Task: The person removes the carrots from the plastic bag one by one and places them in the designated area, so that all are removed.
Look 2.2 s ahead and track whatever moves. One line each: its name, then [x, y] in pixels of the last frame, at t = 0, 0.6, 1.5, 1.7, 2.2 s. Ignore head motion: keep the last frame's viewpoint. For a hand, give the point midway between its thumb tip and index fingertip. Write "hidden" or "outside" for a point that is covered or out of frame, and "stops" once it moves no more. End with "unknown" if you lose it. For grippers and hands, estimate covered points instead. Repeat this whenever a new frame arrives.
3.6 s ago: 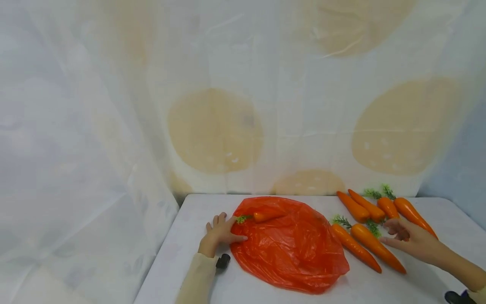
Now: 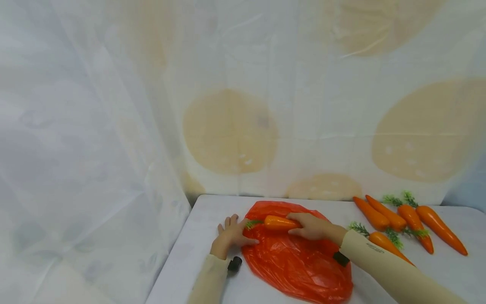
orange carrot with green leaves: [282, 223] [280, 218] [293, 213] [303, 213] [326, 209]
right hand: [286, 228] [284, 223] [295, 220] [306, 219] [328, 214]

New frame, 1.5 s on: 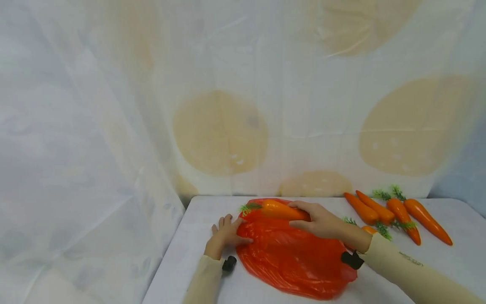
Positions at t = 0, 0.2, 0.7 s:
orange carrot with green leaves: [284, 210] [294, 210] [316, 205]
right hand: [287, 217] [297, 216] [318, 210]

